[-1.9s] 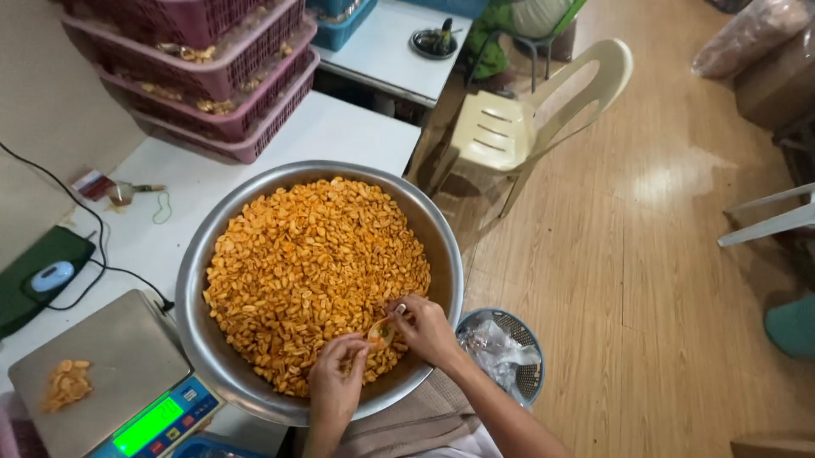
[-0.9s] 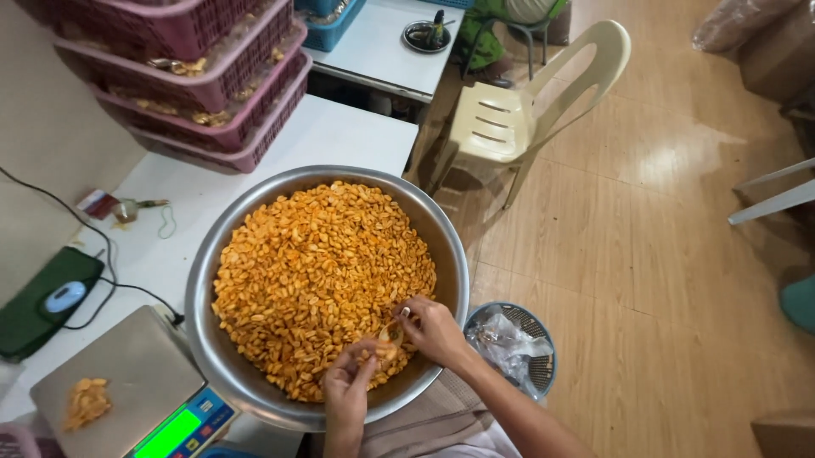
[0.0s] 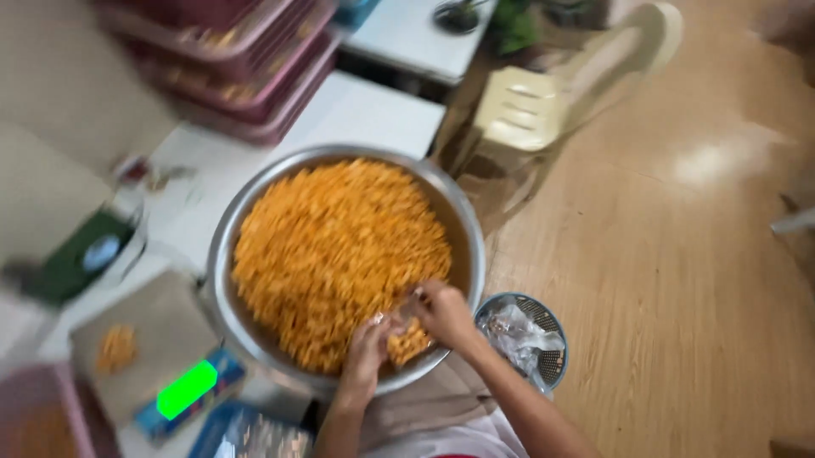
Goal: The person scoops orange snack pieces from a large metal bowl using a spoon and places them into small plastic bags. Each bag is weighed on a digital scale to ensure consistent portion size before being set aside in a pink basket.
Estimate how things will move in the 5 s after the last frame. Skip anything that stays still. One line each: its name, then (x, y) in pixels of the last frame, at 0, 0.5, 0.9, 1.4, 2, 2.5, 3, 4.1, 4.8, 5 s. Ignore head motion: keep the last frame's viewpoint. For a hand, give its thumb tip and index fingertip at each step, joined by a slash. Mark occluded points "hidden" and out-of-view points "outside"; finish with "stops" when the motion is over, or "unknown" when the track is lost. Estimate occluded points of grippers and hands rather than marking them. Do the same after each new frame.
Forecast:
small plastic soup spoon: (407, 305) (400, 316) (396, 317) (397, 316) (408, 302) (405, 310) (399, 311) (380, 284) (393, 309) (393, 304)
small clear snack bag: (116, 347) (116, 347) (110, 345) (246, 315) (369, 316) (376, 357) hidden hidden hidden hidden
small clear snack bag: (404, 337) (167, 291) (154, 307) stops
small clear snack bag: hidden hidden hidden hidden hidden hidden hidden hidden outside (366, 355)
left hand: (387, 323)/(394, 325) (154, 293)/(158, 288) (138, 369)/(113, 355) (227, 324)/(221, 318) (360, 303)/(359, 306) (339, 329)/(363, 333) outside (258, 442)/(253, 441) (282, 413)/(285, 395) (370, 357)/(378, 346)
right hand: (410, 298)/(408, 298) (409, 301)/(409, 299) (402, 301)/(404, 299) (403, 301)/(404, 299) (408, 304)/(404, 300) (406, 303)/(407, 301) (407, 298)/(406, 297) (398, 280)/(380, 272) (389, 306)/(386, 304) (390, 307)/(388, 305)

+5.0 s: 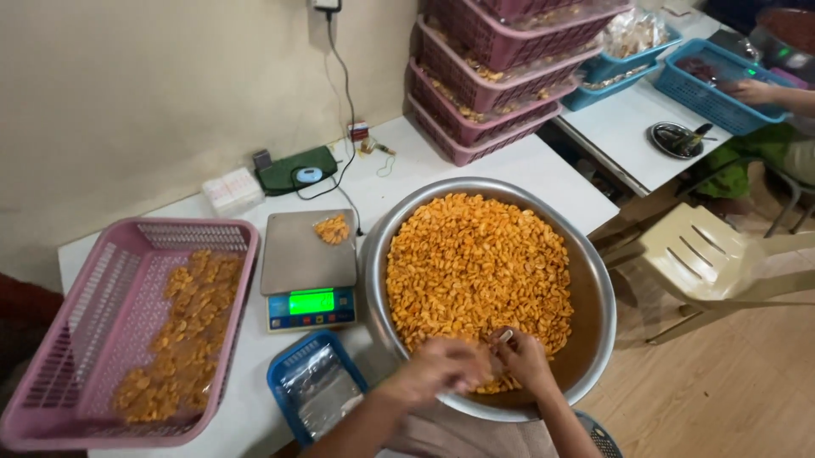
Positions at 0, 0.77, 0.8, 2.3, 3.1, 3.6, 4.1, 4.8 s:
small plastic soup spoon: (498, 343) (491, 342) (491, 342) (498, 339) (498, 349) (500, 337) (508, 335) (525, 301)
small clear snack bag: (476, 365) (461, 353) (463, 355) (476, 355) (479, 364) (491, 364) (462, 331) (498, 319)
left hand: (482, 369)/(489, 366) (464, 348)/(472, 348) (466, 349)/(473, 350) (476, 359)/(489, 359) (476, 367)/(486, 365) (485, 366)/(495, 364) (473, 326)/(470, 325) (497, 338)/(501, 312)
right hand: (494, 345)/(491, 342) (499, 346)/(493, 343) (501, 346)/(493, 343) (503, 338)/(496, 333) (499, 339)/(495, 336) (496, 338)/(494, 336) (523, 328)/(527, 329) (543, 297)/(540, 293)

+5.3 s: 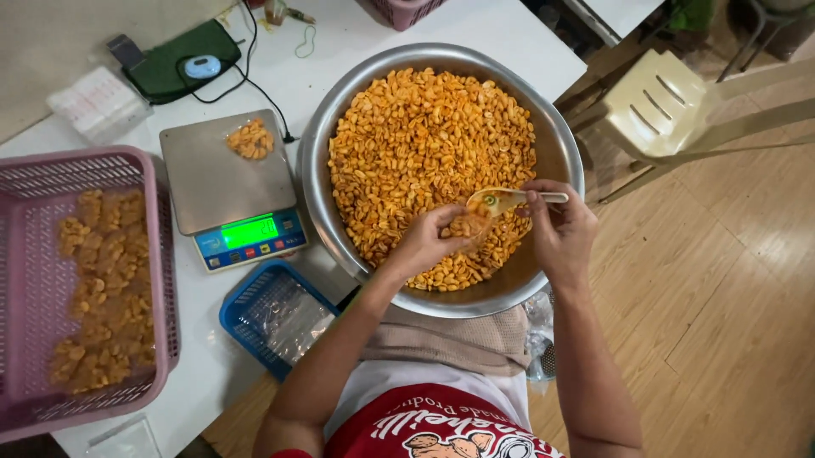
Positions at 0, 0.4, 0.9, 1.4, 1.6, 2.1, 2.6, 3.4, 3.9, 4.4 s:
small plastic soup spoon: (507, 200) (504, 207) (471, 248) (464, 248) (465, 248) (462, 248) (464, 245) (461, 241) (459, 212) (459, 229)
small clear snack bag: (251, 139) (251, 139) (251, 139) (246, 139) (275, 167) (419, 229) (161, 214) hidden hidden hidden
small clear snack bag: (467, 226) (462, 245) (234, 144) (192, 144) stops
left hand: (468, 241)/(470, 211) (473, 260)/(474, 233) (240, 142)/(235, 150) (247, 150)/(243, 150) (242, 149)/(242, 152) (408, 219)/(420, 233) (153, 231)/(172, 215) (299, 290)/(284, 283) (270, 298)/(273, 288) (378, 270)/(372, 262)
right hand: (532, 190)/(529, 184) (535, 194)/(529, 190) (484, 239)/(484, 235) (481, 236)/(478, 233) (481, 235)/(478, 232) (478, 237)/(476, 233) (480, 233)/(482, 229) (484, 221)/(486, 230) (460, 212)/(461, 211) (454, 226)/(454, 225)

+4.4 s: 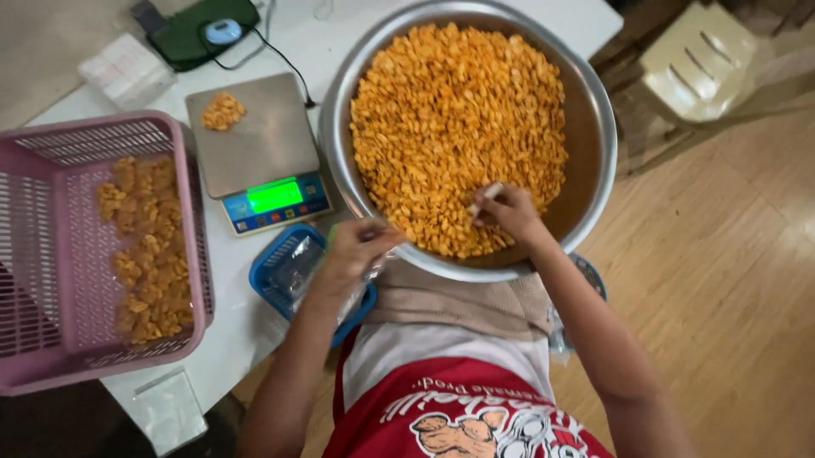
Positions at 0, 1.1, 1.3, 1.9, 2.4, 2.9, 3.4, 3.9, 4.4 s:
small plastic soup spoon: (483, 201) (514, 168) (535, 167) (486, 216) (504, 205) (475, 202) (492, 188) (513, 170) (486, 229)
small clear snack bag: (223, 112) (223, 112) (223, 112) (216, 116) (141, 246) hidden hidden hidden hidden
small clear snack bag: (363, 274) (469, 209) (444, 194) (279, 117) stops
small clear snack bag: hidden hidden hidden hidden hidden hidden (426, 229) (459, 209) (224, 141)
left hand: (402, 238)/(396, 231) (472, 217)/(472, 190) (431, 182)/(438, 180) (206, 123)/(205, 127) (167, 241)/(139, 232) (303, 273)/(300, 275) (435, 232)/(429, 222) (458, 215)/(458, 203) (266, 143)/(259, 128)
right hand: (477, 198)/(478, 197) (539, 155)/(538, 151) (564, 153)/(565, 155) (502, 204)/(502, 200) (523, 184)/(527, 189) (475, 202)/(476, 202) (510, 170)/(508, 164) (532, 178)/(523, 170) (497, 222)/(491, 215)

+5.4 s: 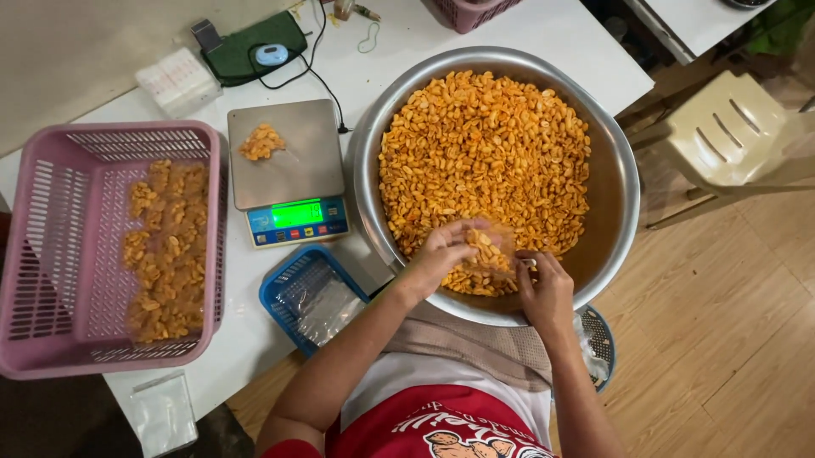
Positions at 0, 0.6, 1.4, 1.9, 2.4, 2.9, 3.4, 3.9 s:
small plastic soup spoon: (522, 263) (525, 260) (515, 262) (566, 214) (494, 241) (539, 196) stops
small clear snack bag: hidden hidden hidden hidden hidden (462, 239) (492, 227) (494, 228)
left hand: (478, 254)/(491, 224) (489, 256)/(498, 239) unknown
right hand: (519, 263)/(517, 256) (520, 263)/(522, 255) (518, 255)/(521, 252) (561, 220)/(564, 220) (490, 246)/(486, 249) (567, 186)/(568, 181) (567, 183)/(565, 177) (563, 189)/(561, 191)

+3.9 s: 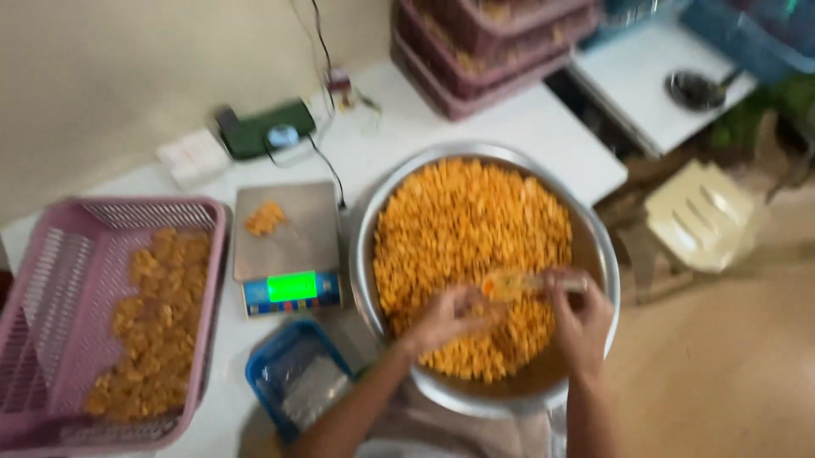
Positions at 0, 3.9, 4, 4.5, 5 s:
small plastic soup spoon: (525, 284) (536, 301) (536, 301) (492, 332) (480, 343)
small clear snack bag: (484, 309) hidden hidden (505, 391) (328, 188)
left hand: (490, 328)/(487, 300) (504, 388)/(510, 388) (513, 377)/(518, 382) (505, 379)/(507, 384) (315, 196)/(320, 191)
right hand: (546, 279)/(545, 281) (534, 301)/(535, 305) (532, 299)/(532, 302) (506, 333)/(502, 329) (502, 336)/(501, 342)

